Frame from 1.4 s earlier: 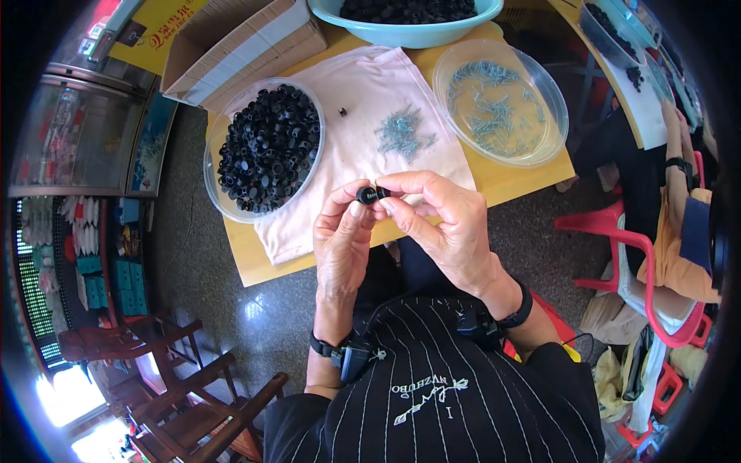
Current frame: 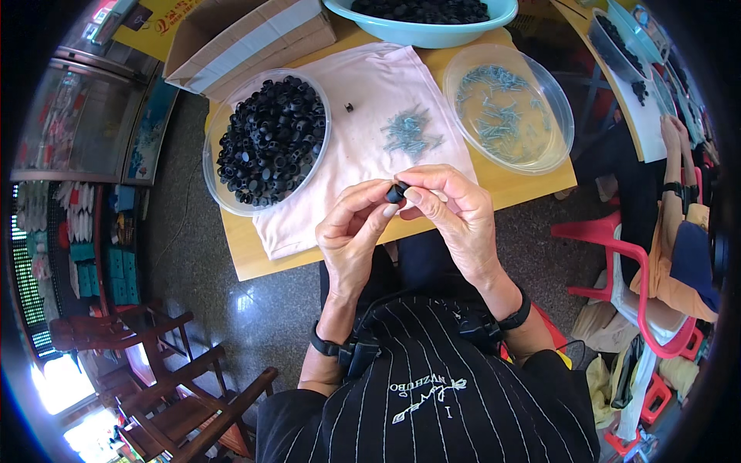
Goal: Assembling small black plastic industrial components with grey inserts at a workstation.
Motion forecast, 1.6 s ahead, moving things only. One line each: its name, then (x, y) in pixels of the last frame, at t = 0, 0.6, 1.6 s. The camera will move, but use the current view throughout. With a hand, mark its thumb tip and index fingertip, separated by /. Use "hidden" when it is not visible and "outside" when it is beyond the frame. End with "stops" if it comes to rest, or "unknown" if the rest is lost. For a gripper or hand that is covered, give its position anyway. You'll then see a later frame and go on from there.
small black plastic component: (396, 192) (394, 190) (401, 115)
left hand: (391, 210)/(385, 185) (390, 206)/(385, 185) (375, 165)/(370, 147)
right hand: (414, 195)/(403, 179) (408, 206)/(403, 176) (413, 127)/(411, 108)

